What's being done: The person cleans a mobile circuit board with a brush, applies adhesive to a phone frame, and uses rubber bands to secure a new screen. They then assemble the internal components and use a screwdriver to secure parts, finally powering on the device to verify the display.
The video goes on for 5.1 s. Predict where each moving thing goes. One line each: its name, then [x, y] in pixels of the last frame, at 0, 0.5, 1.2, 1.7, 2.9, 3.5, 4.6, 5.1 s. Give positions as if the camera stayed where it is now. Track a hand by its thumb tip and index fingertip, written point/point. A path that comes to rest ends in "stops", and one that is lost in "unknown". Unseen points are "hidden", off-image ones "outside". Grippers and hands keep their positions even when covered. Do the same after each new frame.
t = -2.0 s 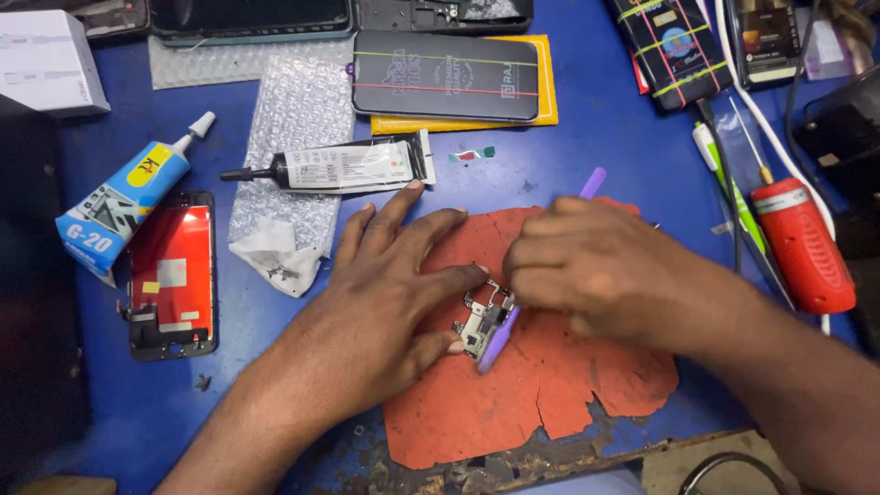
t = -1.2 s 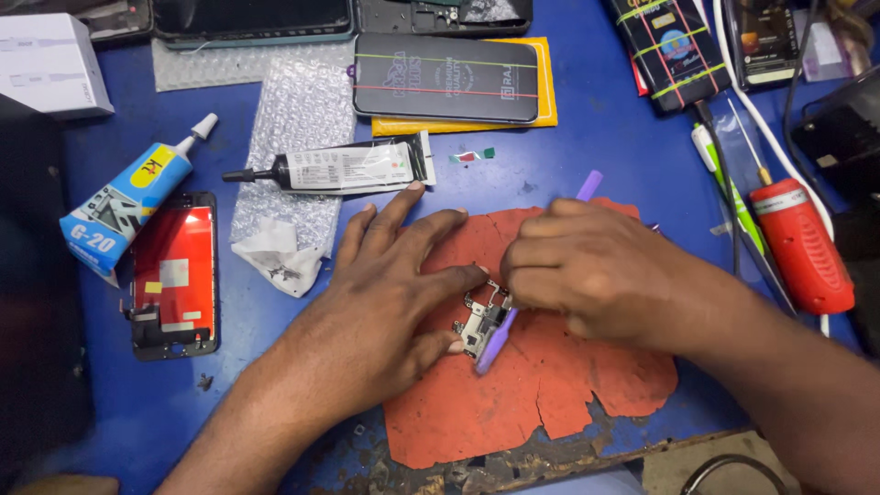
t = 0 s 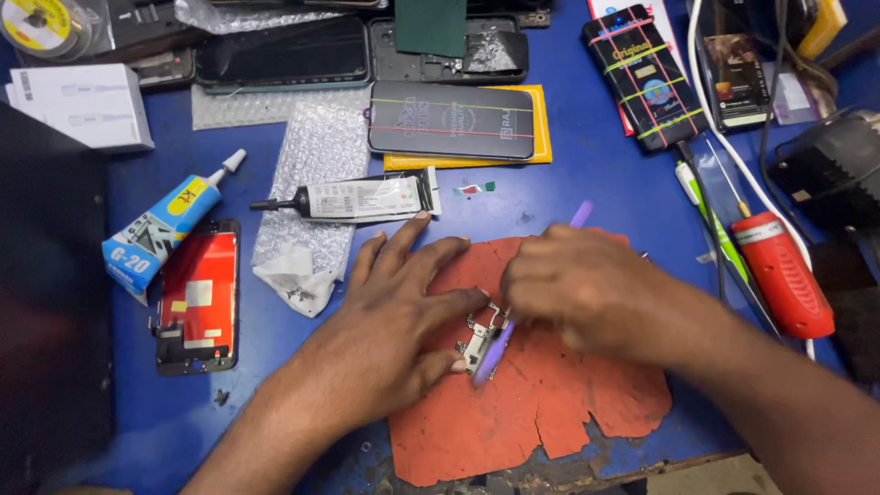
purple toothbrush: [533, 292] [530, 300] [541, 282] [526, 310] [552, 275] [572, 267] [549, 448] [549, 448]
left hand: [458, 364]/[480, 302] [457, 368]/[479, 303] [466, 365]/[491, 301] [458, 363]/[483, 301] [459, 357]/[482, 301] [455, 366]/[480, 305] outside outside/[292, 487]
right hand: [547, 315]/[535, 313] [553, 328]/[527, 325] [553, 310]/[535, 309] [549, 332]/[528, 330] [557, 295]/[542, 295] [571, 264]/[555, 264] [564, 171]/[574, 148] [603, 139]/[613, 87]

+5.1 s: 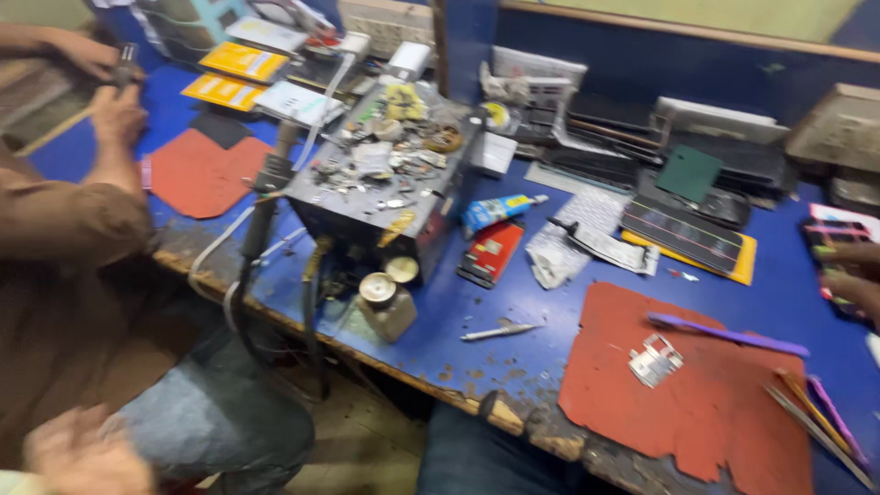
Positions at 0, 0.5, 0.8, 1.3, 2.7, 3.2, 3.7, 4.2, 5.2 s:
white-edged phone with printed screen film: [681, 237] [659, 220] [675, 224] [739, 298] [655, 396] [635, 421] [625, 424] [637, 447] outside
left hand: [419, 480]/[425, 460] [431, 487]/[438, 470] [434, 483]/[444, 464] [546, 428]/[556, 390] [622, 391]/[604, 330] [606, 388]/[604, 338] [600, 383]/[596, 337] [591, 455]/[583, 391] outside/[590, 493]
right hand: [787, 266]/[801, 240] [672, 258]/[686, 202] [681, 275]/[694, 202] [721, 357]/[774, 277] [694, 456]/[687, 434] [654, 490]/[641, 434] [647, 484]/[625, 432] [694, 481]/[697, 451] outside/[586, 487]

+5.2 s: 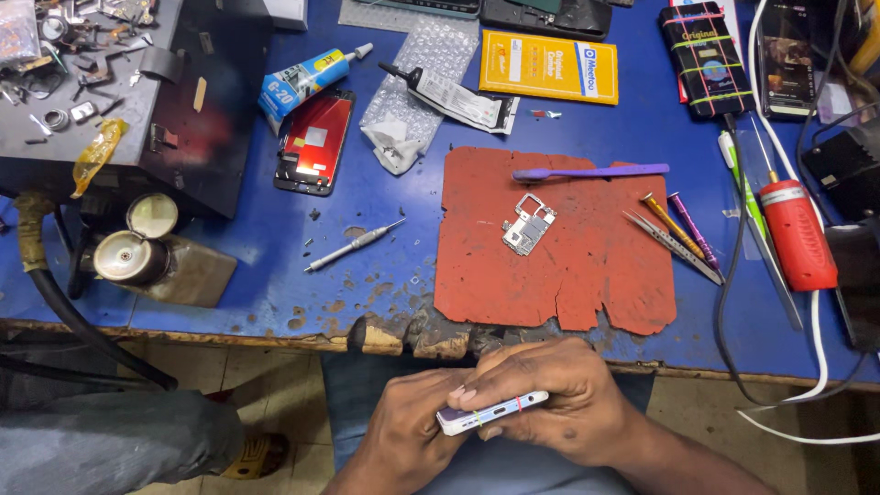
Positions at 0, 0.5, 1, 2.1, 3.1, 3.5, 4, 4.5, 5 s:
white-edged phone with printed screen film: [490, 410] [487, 384] [467, 389] [476, 372] [414, 387] [310, 413] [303, 412] [320, 401] [387, 414]
green rubber band: hidden hidden hidden hidden hidden [341, 310] [342, 296] [343, 291] [453, 341]
left hand: [482, 415]/[484, 387] [490, 415]/[490, 395] [471, 417]/[464, 406] [433, 397]/[430, 368] [397, 410]/[380, 330] [290, 397]/[295, 356] [293, 397]/[300, 353] [316, 382]/[326, 334] [409, 408]/[419, 357]
right hand: [489, 441]/[469, 399] [493, 392]/[476, 364] [631, 351]/[638, 272] [539, 372]/[539, 349] [429, 447]/[441, 335] [383, 321]/[378, 292] [368, 327]/[354, 305] [365, 302]/[358, 284] [475, 333]/[457, 332]

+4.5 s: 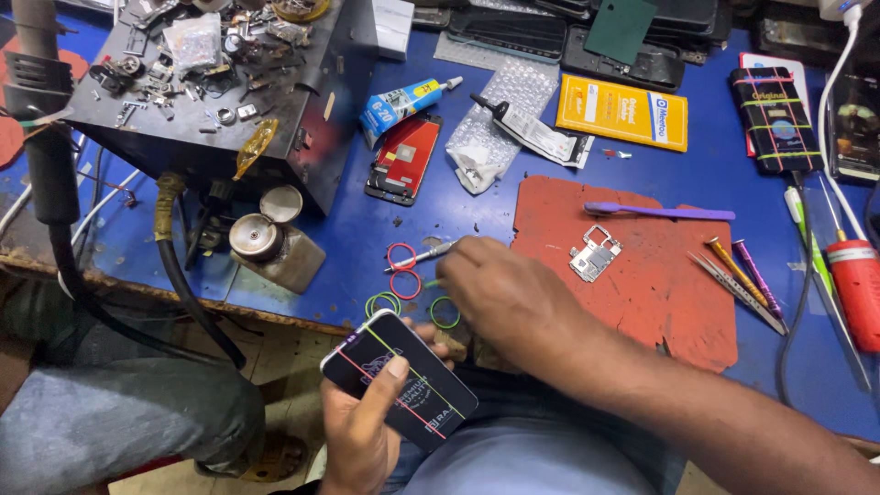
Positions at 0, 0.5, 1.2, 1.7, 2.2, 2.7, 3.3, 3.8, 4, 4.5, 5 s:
white-edged phone with printed screen film: [400, 381] [467, 396] [477, 398] [497, 386] [388, 403] [425, 379] [516, 387] [462, 380] [489, 389] [426, 383] [371, 381]
green rubber band: [435, 283] [551, 330] [590, 344] [483, 399] [370, 372] [401, 363] [444, 397] [481, 427] [466, 427] [431, 427] [398, 427]
green rubber band: [444, 312] [444, 312] [444, 312] [444, 312] [440, 306] [564, 315] [535, 399] [575, 348] [556, 330] [420, 391] [370, 369]
red rubber band: [401, 256] [401, 256] [401, 256] [401, 256] [401, 256] [401, 256] [401, 256] [401, 256] [401, 256] [401, 256] [425, 269]
left hand: [400, 362]/[408, 322] [489, 393]/[499, 350] [501, 397]/[518, 365] [497, 403]/[501, 363] [402, 380]/[401, 327] [432, 371]/[436, 319] [482, 436]/[505, 354] [489, 374]/[508, 347] [506, 400]/[519, 356] [433, 397]/[428, 355] [396, 375]/[393, 320]
right hand: [453, 295]/[449, 279] [573, 324]/[551, 324] [720, 287]/[710, 314] [523, 372]/[524, 328] [442, 338]/[445, 318] [566, 341]/[547, 300] [554, 421]/[551, 401] [701, 297]/[697, 342] [609, 334]/[564, 308] [461, 338]/[441, 316] [431, 284]/[428, 273]

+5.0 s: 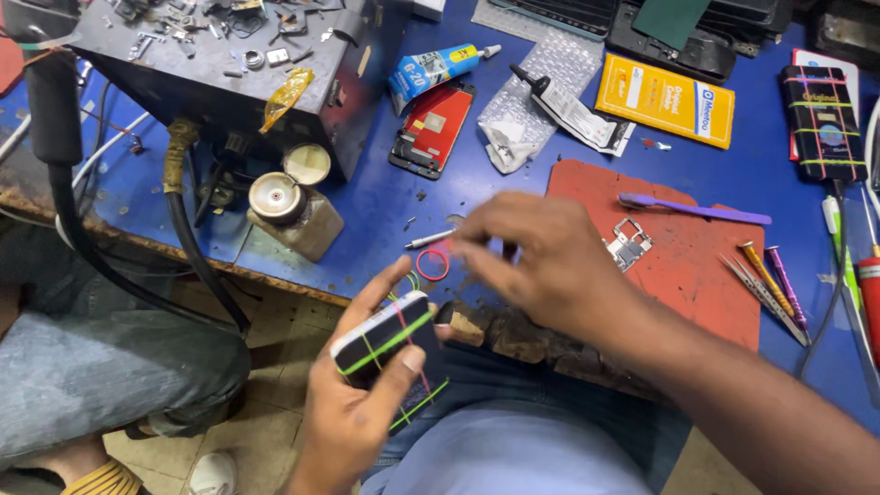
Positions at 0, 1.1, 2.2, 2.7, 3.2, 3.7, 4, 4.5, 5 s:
white-edged phone with printed screen film: [390, 357] [536, 380] [534, 335] [567, 402] [552, 337] [528, 319] [529, 320] [560, 306] [541, 301]
green rubber band: [418, 407] hidden hidden hidden hidden [518, 390] [521, 389] [479, 329] [473, 272]
green rubber band: [386, 344] [554, 373] [547, 328] [561, 391] [583, 329] [535, 259] [535, 262] [632, 279] [613, 299]
red rubber band: [448, 243] [512, 382] [498, 389] [633, 337] [521, 336] [521, 323] [523, 326] [556, 308] [547, 302]
left hand: [418, 353]/[416, 295] [526, 409]/[534, 387] [526, 371]/[532, 339] [576, 407]/[586, 346] [517, 356]/[523, 289] [473, 301]/[539, 284] [478, 310]/[544, 283] [529, 334]/[542, 297] [505, 286]/[488, 232]
right hand: [461, 259]/[459, 248] [541, 412]/[528, 348] [561, 430]/[561, 410] [704, 353]/[677, 351] [547, 371]/[558, 309] [593, 331]/[584, 324] [589, 334]/[581, 329] [614, 301]/[619, 263] [603, 325]/[607, 259]

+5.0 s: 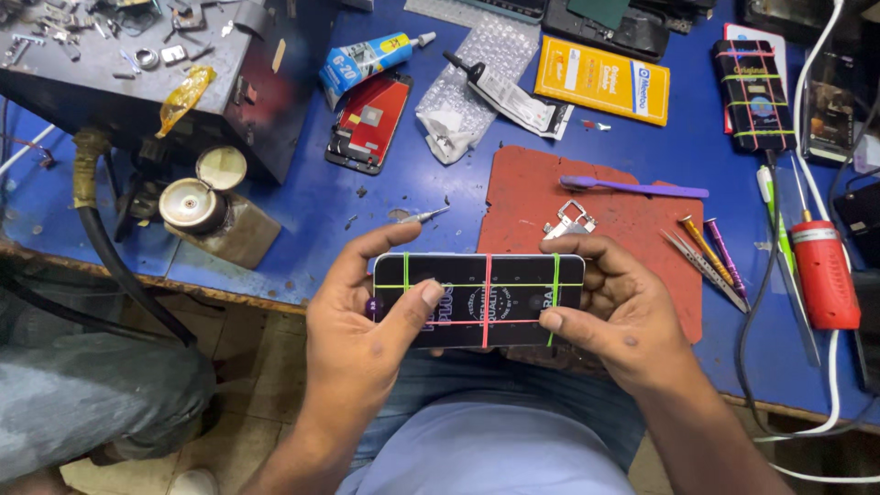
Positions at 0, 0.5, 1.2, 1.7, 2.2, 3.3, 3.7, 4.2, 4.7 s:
white-edged phone with printed screen film: [478, 300] [469, 343] [495, 279] [599, 80] [592, 94] stops
green rubber band: [406, 275] [432, 298] [452, 241] [564, 67] [550, 78] stops
green rubber band: [554, 292] [521, 401] [556, 321] [598, 208] [635, 110] stops
red rubber band: [487, 300] [484, 355] [512, 290] [613, 85] [597, 97] stops
black smartphone: hidden hidden hidden hidden outside [662, 340] [637, 344] [547, 296] [415, 255]
slim silver metal tool: [413, 220] [413, 220] [413, 220] [413, 220] [413, 220] [413, 220] [413, 220] [413, 220] [342, 127]
white charging cable: hidden hidden hidden hidden outside outside outside [675, 354] hidden
left hand: [437, 288]/[419, 231] [458, 308]/[446, 254] [468, 253]/[453, 194] [441, 244]/[433, 201] [386, 294]/[386, 271] [586, 375]/[611, 349] [593, 374]/[613, 353] [533, 333]/[549, 309] [451, 280]/[469, 242]
right hand: [547, 319]/[550, 249] [525, 359]/[525, 316] [514, 344]/[546, 227] [618, 127]/[646, 54] outside [676, 368]/[675, 325] [703, 381]/[688, 351] [585, 247]/[573, 223] [415, 202]/[377, 175]

